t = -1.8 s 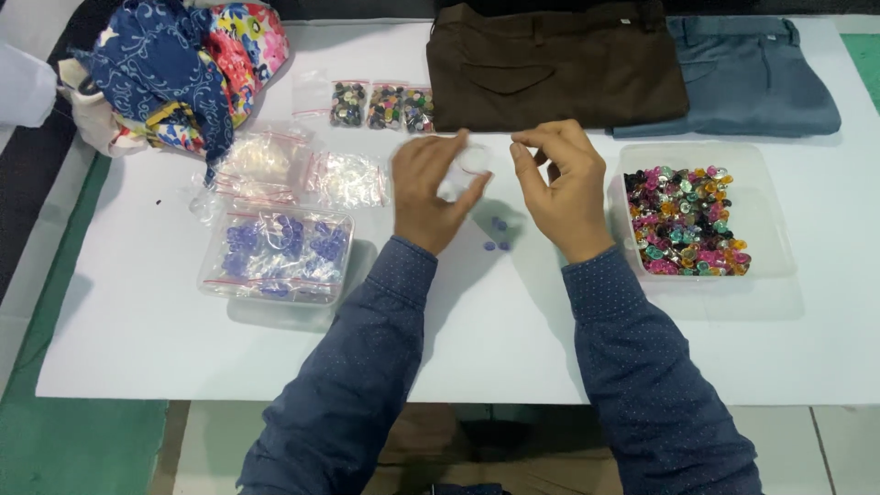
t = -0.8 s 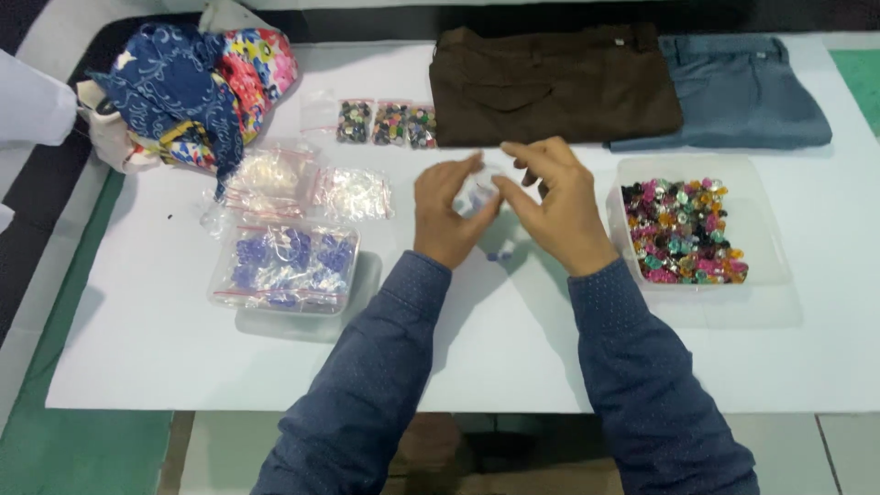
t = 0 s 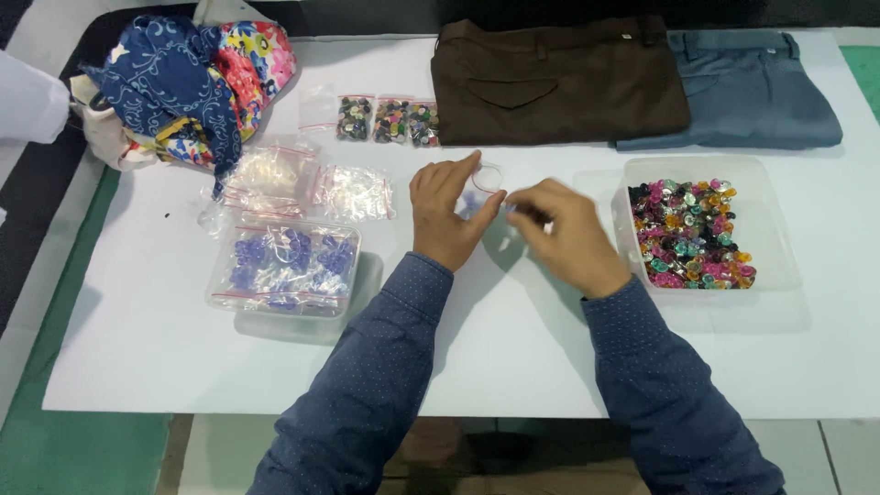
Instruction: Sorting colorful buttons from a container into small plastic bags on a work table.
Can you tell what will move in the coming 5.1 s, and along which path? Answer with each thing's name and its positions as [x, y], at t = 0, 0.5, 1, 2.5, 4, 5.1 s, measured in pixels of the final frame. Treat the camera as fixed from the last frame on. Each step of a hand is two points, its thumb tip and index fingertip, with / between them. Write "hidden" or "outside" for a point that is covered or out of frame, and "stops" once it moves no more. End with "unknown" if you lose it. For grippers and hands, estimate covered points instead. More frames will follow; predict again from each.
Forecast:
small clear zip bag: [480, 191] [496, 199] [502, 199] [467, 220] [227, 245] [262, 260]
left hand: [502, 194]/[477, 155] [517, 206]/[502, 158] [497, 194]/[492, 164] [456, 210]/[452, 193] [189, 235]/[199, 220] [221, 325]/[233, 289]
right hand: [511, 216]/[505, 200] [543, 174]/[520, 146] [504, 196]/[503, 194] [473, 233]/[471, 228] [246, 270]/[240, 250] [293, 257]/[258, 252]

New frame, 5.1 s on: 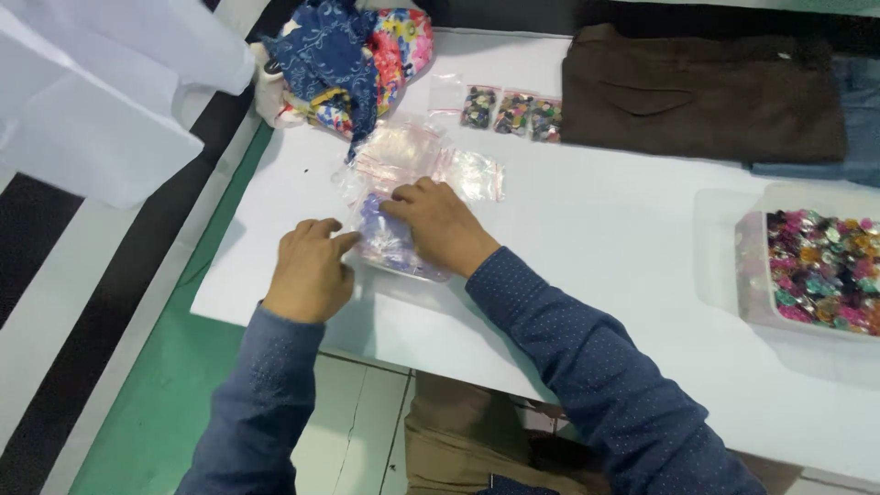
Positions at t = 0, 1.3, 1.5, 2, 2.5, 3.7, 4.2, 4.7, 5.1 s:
left hand: [343, 270]/[356, 242] [788, 259]/[791, 258] [797, 259]/[803, 259] [798, 241]/[811, 224] [814, 241]/[849, 235] [817, 247]/[840, 241] [785, 240]/[802, 243] [813, 204]/[845, 198] [809, 207]/[844, 201]
right hand: [413, 221]/[385, 212] [870, 295]/[863, 279] outside/[873, 289] outside/[871, 263] outside outside outside [873, 278]/[873, 255] [879, 264]/outside

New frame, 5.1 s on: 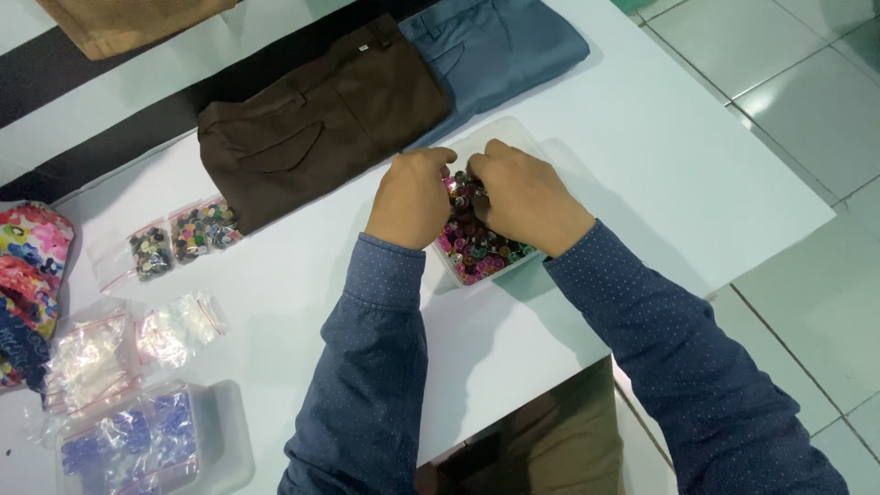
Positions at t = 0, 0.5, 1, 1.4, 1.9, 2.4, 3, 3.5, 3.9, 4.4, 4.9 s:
left hand: [432, 180]/[452, 158] [431, 191]/[448, 168] [441, 207]/[452, 198] [455, 195]/[470, 189] [458, 191]/[473, 182] [464, 188]/[481, 168] [423, 175]/[435, 160] [432, 201]/[441, 194] [461, 188]/[469, 178] [456, 191]/[462, 188] [462, 188]/[469, 173]
right hand: [490, 201]/[487, 180] [504, 178]/[486, 172] [506, 207]/[500, 200] [514, 188]/[495, 178] [512, 213]/[499, 195] [513, 182]/[493, 165] [499, 193]/[481, 173] [504, 183]/[489, 174] [515, 182]/[500, 166] [506, 189]/[493, 184] [497, 179]/[484, 166]

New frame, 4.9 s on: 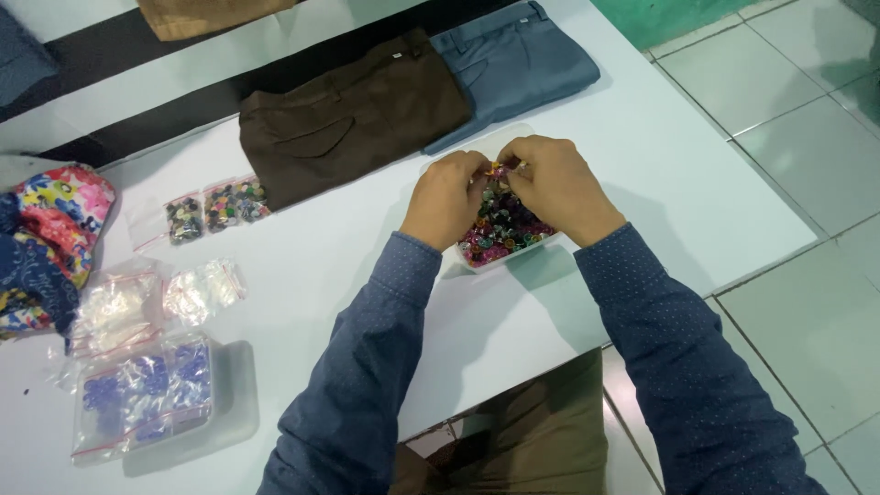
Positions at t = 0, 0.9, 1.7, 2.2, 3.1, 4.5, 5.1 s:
left hand: [479, 180]/[486, 168] [324, 270]/[327, 264] [406, 233]/[412, 216] [495, 202]/[497, 193] [516, 176]/[516, 170] [332, 276]/[336, 264] [330, 287]/[328, 267]
right hand: [511, 173]/[501, 161] [340, 265]/[335, 260] [518, 193]/[517, 178] [549, 186]/[540, 183] [549, 172]/[539, 163] [362, 264]/[335, 231] [338, 280]/[318, 261]

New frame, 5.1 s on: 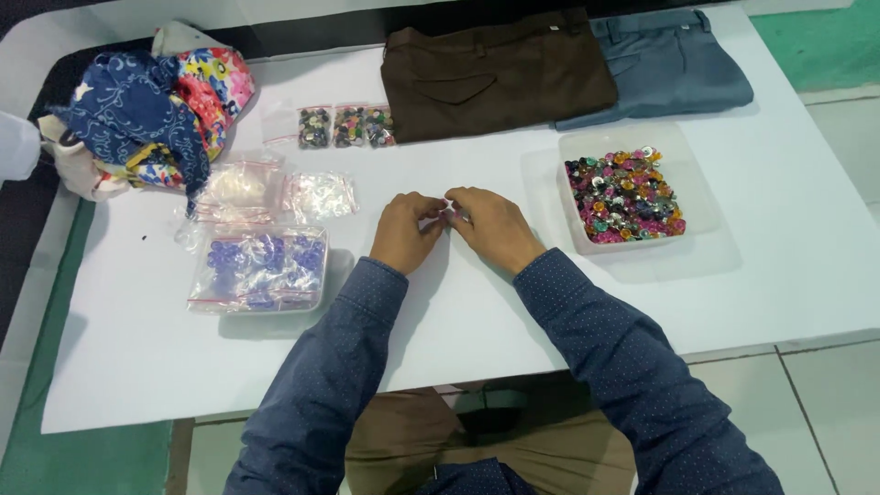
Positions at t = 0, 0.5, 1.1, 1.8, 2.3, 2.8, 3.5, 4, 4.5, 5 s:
left hand: [439, 227]/[443, 208] [471, 203]/[478, 192] [625, 170]/[631, 167] [633, 167]/[635, 174] [596, 159]/[600, 160] [582, 162]/[589, 162] [570, 167]/[576, 165] [586, 177]/[585, 174] [591, 157]/[612, 156] [596, 157]/[617, 141]
right hand: [457, 220]/[444, 198] [496, 217]/[490, 196] [692, 183]/[679, 175] [692, 180]/[678, 185] [654, 173]/[639, 168] [581, 202]/[617, 212] [608, 196]/[599, 199] [650, 169]/[639, 171] [646, 182]/[642, 184] [633, 181]/[620, 175]

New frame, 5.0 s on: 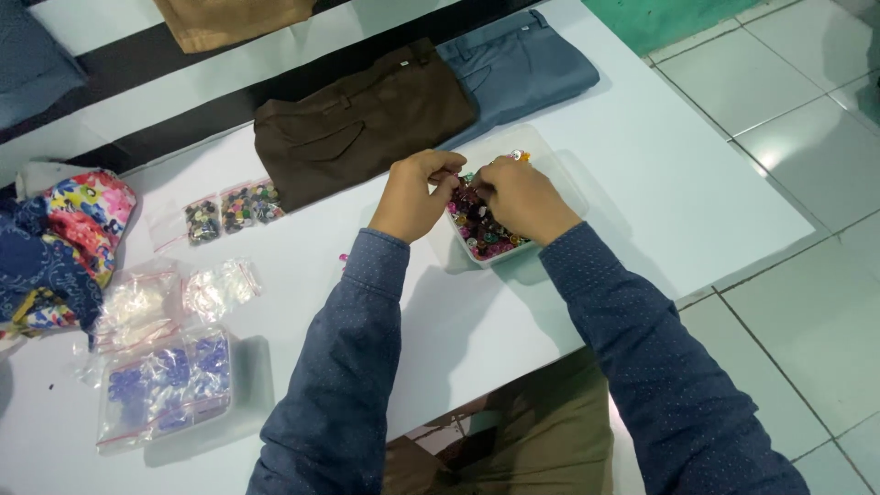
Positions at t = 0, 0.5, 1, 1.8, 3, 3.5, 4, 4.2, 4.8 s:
pink button: hidden [393, 214] [349, 276] hidden hidden hidden hidden hidden hidden
left hand: [453, 181]/[465, 162] [339, 233]/[343, 209] [334, 291]/[330, 266] [433, 217]/[437, 202] [447, 184]/[447, 177] [437, 181]/[438, 175] [450, 177]/[459, 166] [489, 172]/[494, 149] [460, 180]/[464, 173]
right hand: [495, 192]/[484, 189] [395, 219]/[385, 212] [355, 283]/[349, 276] [508, 179]/[505, 167] [464, 202]/[458, 194] [445, 201]/[447, 186] [499, 167]/[491, 163] [497, 150]/[492, 156] [501, 185]/[488, 181]

